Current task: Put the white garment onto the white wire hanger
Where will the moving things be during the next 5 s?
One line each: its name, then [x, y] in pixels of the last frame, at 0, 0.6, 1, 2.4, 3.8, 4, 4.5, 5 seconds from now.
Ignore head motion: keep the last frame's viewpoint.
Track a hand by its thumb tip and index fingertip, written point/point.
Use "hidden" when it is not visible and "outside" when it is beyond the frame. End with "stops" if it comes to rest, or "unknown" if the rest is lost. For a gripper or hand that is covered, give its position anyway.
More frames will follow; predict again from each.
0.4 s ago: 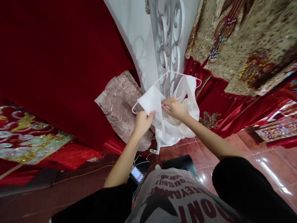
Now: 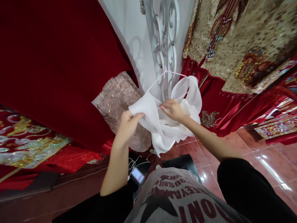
white sheer garment: [167, 125] [159, 131] [163, 125] [172, 124] [158, 130] [158, 129] [175, 120] [178, 118]
white wire hanger: [166, 87] [152, 95] [156, 94] [165, 91] [168, 90] [168, 88] [173, 86] [172, 87]
left hand: [144, 114]/[141, 114] [124, 115]/[134, 115] [133, 111]/[139, 117] [137, 107]/[143, 113] [133, 98]/[137, 93] [148, 97]/[145, 98] [148, 99]/[144, 100] [147, 99]/[141, 99]
right hand: [160, 107]/[160, 110] [152, 110]/[149, 112] [175, 93]/[176, 86] [200, 86]/[208, 92] [174, 99]/[173, 98] [173, 99]/[172, 99] [207, 90]/[206, 86] [196, 79]/[197, 74]

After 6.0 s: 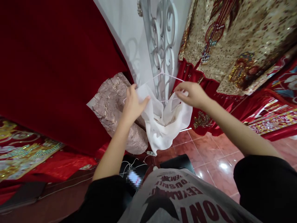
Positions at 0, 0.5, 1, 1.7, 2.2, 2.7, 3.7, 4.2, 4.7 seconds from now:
white sheer garment: [166, 121] [166, 126] [166, 124] [155, 131] [158, 130] [161, 130] [159, 132] [155, 130] [169, 124]
white wire hanger: [164, 88] [162, 90] [164, 88] [164, 90] [159, 92] [159, 93] [169, 90] [173, 90] [171, 88]
left hand: [150, 98]/[140, 84] [152, 114]/[150, 114] [149, 107]/[146, 106] [109, 103]/[112, 103] [114, 101]/[130, 112] [111, 99]/[129, 109] [128, 111]/[130, 110] [151, 95]/[151, 94] [143, 98]/[141, 101]
right hand: [176, 92]/[174, 92] [163, 105]/[162, 107] [164, 105]/[163, 106] [163, 106]/[164, 107] [170, 100]/[173, 95] [192, 85]/[191, 92] unknown

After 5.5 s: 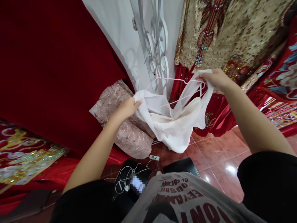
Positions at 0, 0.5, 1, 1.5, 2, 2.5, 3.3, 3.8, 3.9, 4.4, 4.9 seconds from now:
white sheer garment: [175, 122] [166, 123] [159, 127] [156, 126] [155, 126] [146, 127] [167, 131] [169, 142] [169, 144] [165, 144] [164, 132]
white wire hanger: [167, 92] [164, 92] [158, 93] [155, 94] [155, 94] [154, 95] [156, 103] [153, 118] [154, 120] [155, 116] [154, 96]
left hand: [142, 102]/[138, 106] [144, 105]/[142, 107] [133, 105]/[135, 104] [121, 101]/[123, 104] [136, 109]/[128, 106] [98, 112]/[101, 110] [133, 105]/[134, 112] [139, 114]/[141, 117] [140, 117]/[141, 118] [137, 114]/[142, 116] [125, 103]/[129, 111]
right hand: [199, 77]/[196, 80] [181, 72]/[185, 78] [175, 86]/[177, 88] [176, 91]/[181, 96] [174, 96]/[178, 93] [183, 97]/[181, 96] [194, 102]/[191, 93] [191, 134]/[198, 136] [188, 138]/[193, 140] [187, 132]/[187, 135] [194, 100]/[192, 102]

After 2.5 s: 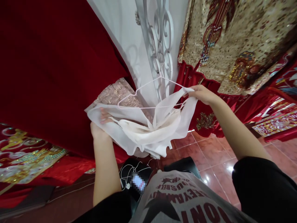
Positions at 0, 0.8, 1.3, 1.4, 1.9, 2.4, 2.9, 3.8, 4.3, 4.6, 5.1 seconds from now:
white sheer garment: [148, 127] [170, 131] [171, 143] [172, 145] [168, 146] [168, 133] [168, 130] [169, 142] [166, 151] [161, 155] [142, 151]
white wire hanger: [157, 95] [158, 103] [155, 118] [156, 120] [158, 116] [158, 96] [157, 91] [157, 96] stops
left hand: [99, 111]/[103, 109] [135, 104]/[136, 111] [141, 114]/[143, 116] [142, 117]/[143, 118] [139, 115]/[144, 116] [127, 103]/[131, 111] [129, 94]/[130, 104] [137, 134]/[139, 132] [131, 135]/[128, 143] [122, 135]/[122, 135] [112, 143]/[108, 137]
right hand: [186, 96]/[185, 96] [198, 102]/[195, 92] [195, 135]/[201, 137] [191, 139]/[196, 141] [190, 133]/[190, 136] [200, 101]/[197, 102] [202, 97]/[197, 100] [204, 129]/[203, 131] [200, 130]/[201, 134] [188, 129]/[186, 128] [147, 113]/[147, 102]

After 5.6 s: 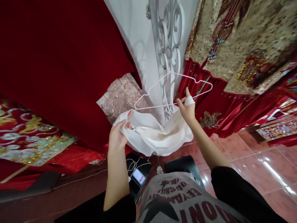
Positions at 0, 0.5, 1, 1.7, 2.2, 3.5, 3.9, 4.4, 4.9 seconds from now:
white sheer garment: [158, 133] [162, 126] [166, 124] [181, 122] [182, 119] [183, 116] [177, 119] [172, 120] [170, 125]
white wire hanger: [173, 90] [174, 91] [177, 89] [178, 88] [178, 87] [176, 87] [177, 87] [175, 86] [169, 90]
left hand: [127, 120]/[127, 115] [128, 101]/[130, 96] [149, 94]/[141, 99] [145, 97]/[141, 101] [149, 98]/[146, 103] [151, 97]/[149, 102] [151, 97]/[150, 101] [147, 99]/[141, 90] [155, 111]/[154, 112]
right hand: [178, 99]/[184, 86] [178, 102]/[183, 89] [175, 104]/[173, 98] [204, 85]/[207, 86] [202, 77]/[204, 78] [195, 79]/[200, 78] [189, 75]/[195, 81] [194, 63]/[197, 75] [165, 106]/[163, 108]

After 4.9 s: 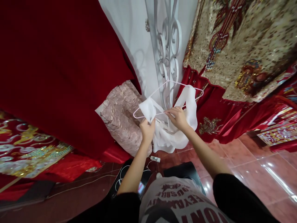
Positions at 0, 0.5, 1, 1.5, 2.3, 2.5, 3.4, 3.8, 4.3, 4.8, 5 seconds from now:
white sheer garment: [169, 132] [167, 133] [165, 130] [160, 136] [165, 131] [165, 131] [174, 134] [165, 138] [160, 143] [162, 137] [161, 137]
white wire hanger: [168, 98] [169, 96] [168, 97] [158, 102] [160, 100] [162, 101] [167, 97] [168, 95] [171, 94] [172, 97] [171, 97]
left hand: [155, 117]/[154, 118] [151, 116]/[148, 114] [132, 102]/[135, 101] [124, 114]/[133, 118] [131, 113]/[134, 123] [130, 111]/[133, 122] [134, 113]/[140, 120] [137, 122]/[138, 121] [132, 133]/[132, 134] [131, 107]/[135, 106] [146, 101]/[149, 102]
right hand: [164, 112]/[162, 114] [164, 113]/[162, 115] [161, 114]/[159, 116] [158, 116]/[156, 118] [191, 90]/[191, 94] [189, 90]/[192, 94] [207, 97]/[211, 103] [195, 108]/[192, 107] [174, 106]/[177, 94] [177, 108]/[179, 101] [174, 109]/[174, 110]

